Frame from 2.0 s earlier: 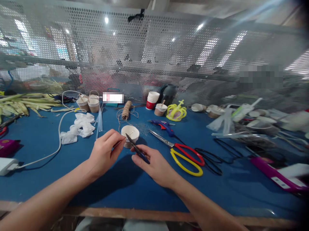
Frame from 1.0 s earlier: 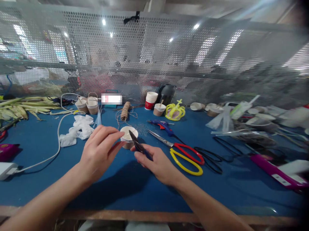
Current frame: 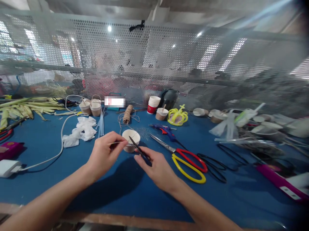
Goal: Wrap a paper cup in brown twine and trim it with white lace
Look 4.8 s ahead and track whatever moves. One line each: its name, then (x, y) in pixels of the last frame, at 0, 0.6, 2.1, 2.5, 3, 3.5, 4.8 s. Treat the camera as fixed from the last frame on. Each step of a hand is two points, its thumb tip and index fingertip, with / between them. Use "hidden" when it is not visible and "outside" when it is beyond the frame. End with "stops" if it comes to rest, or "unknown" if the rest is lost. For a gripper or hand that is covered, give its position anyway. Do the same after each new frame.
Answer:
thin silver wire strands: (126, 142) (127, 144) (123, 149) (125, 143) (129, 142) (126, 146) (125, 143)
left hand: (128, 140)/(126, 145) (128, 144)/(129, 141) (129, 142)/(126, 148) (127, 143)/(126, 148) (119, 144)/(131, 142) (129, 141)/(126, 145) (130, 140)/(124, 148)
right hand: (135, 154)/(131, 150) (136, 153)/(132, 149) (136, 154)/(134, 146) (132, 157)/(129, 152) (137, 152)/(136, 157) (134, 154)/(131, 152) (131, 157)/(129, 152)

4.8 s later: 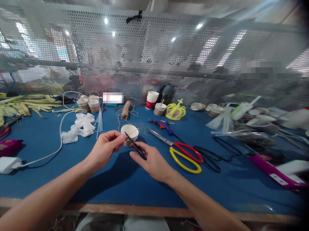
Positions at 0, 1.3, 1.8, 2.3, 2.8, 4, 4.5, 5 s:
left hand: (129, 134)/(123, 142) (127, 135)/(123, 144) (126, 136)/(126, 140) (121, 137)/(124, 135) (129, 136)/(123, 141) (129, 137)/(125, 141) (127, 137)/(123, 141) (122, 136)/(125, 134)
right hand: (130, 151)/(128, 146) (132, 149)/(128, 146) (132, 150)/(130, 145) (134, 147)/(132, 149) (132, 149)/(130, 144) (131, 149)/(129, 145) (130, 150)/(128, 148) (134, 144)/(136, 152)

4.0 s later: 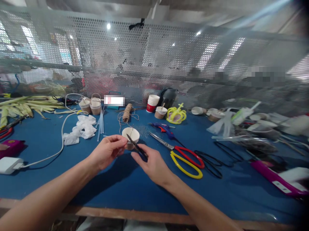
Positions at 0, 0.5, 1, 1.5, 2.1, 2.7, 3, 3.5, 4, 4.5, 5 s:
left hand: (130, 140)/(126, 144) (128, 140)/(124, 144) (123, 139)/(126, 137) (124, 139)/(127, 140) (124, 140)/(128, 140) (128, 139)/(124, 141) (127, 140)/(125, 142) (119, 137)/(127, 134) (123, 138)/(126, 136) (124, 135)/(123, 141) (126, 139)/(126, 139)
right hand: (132, 152)/(130, 148) (131, 153)/(128, 151) (135, 148)/(136, 156) (131, 153)/(129, 154) (135, 148)/(132, 151) (130, 152)/(128, 147) (130, 153)/(127, 151) (135, 147)/(136, 154) (134, 151)/(133, 157) stops

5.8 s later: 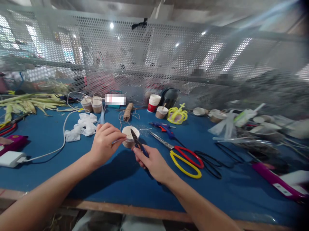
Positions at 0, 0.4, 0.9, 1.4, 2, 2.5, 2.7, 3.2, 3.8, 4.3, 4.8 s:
left hand: (127, 137)/(126, 139) (120, 133)/(125, 130) (127, 134)/(124, 139) (128, 136)/(126, 136) (128, 134)/(125, 142) (123, 135)/(127, 134) (123, 136)/(127, 137) (125, 135)/(125, 138) (128, 136)/(127, 141) (127, 137)/(127, 138) (125, 136)/(124, 138)
right hand: (133, 148)/(134, 154) (136, 144)/(140, 154) (134, 147)/(132, 148) (131, 149)/(129, 147) (131, 149)/(129, 148) (134, 146)/(139, 155) (133, 147)/(138, 156) (131, 150)/(130, 151) stops

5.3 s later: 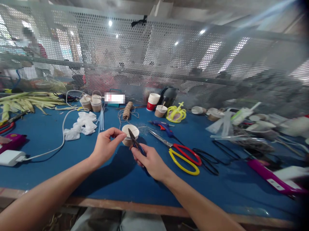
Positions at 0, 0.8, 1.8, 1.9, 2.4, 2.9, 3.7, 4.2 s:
left hand: (124, 134)/(124, 137) (125, 134)/(125, 139) (125, 137)/(126, 133) (125, 135)/(125, 135) (123, 138)/(128, 132) (127, 132)/(124, 140) (127, 133)/(124, 141) (125, 136)/(123, 138)
right hand: (130, 148)/(134, 155) (130, 149)/(129, 152) (132, 147)/(132, 152) (131, 147)/(131, 152) (134, 145)/(136, 153) (133, 147)/(131, 146) (133, 146)/(131, 145) (133, 145)/(136, 153)

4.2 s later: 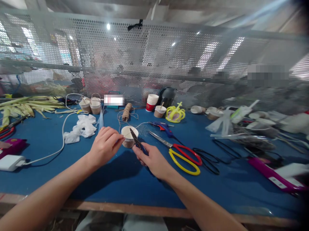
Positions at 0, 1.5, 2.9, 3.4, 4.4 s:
right hand: (132, 146)/(136, 155) (133, 148)/(131, 147) (130, 150)/(130, 152) (129, 151)/(129, 153) (130, 149)/(130, 155)

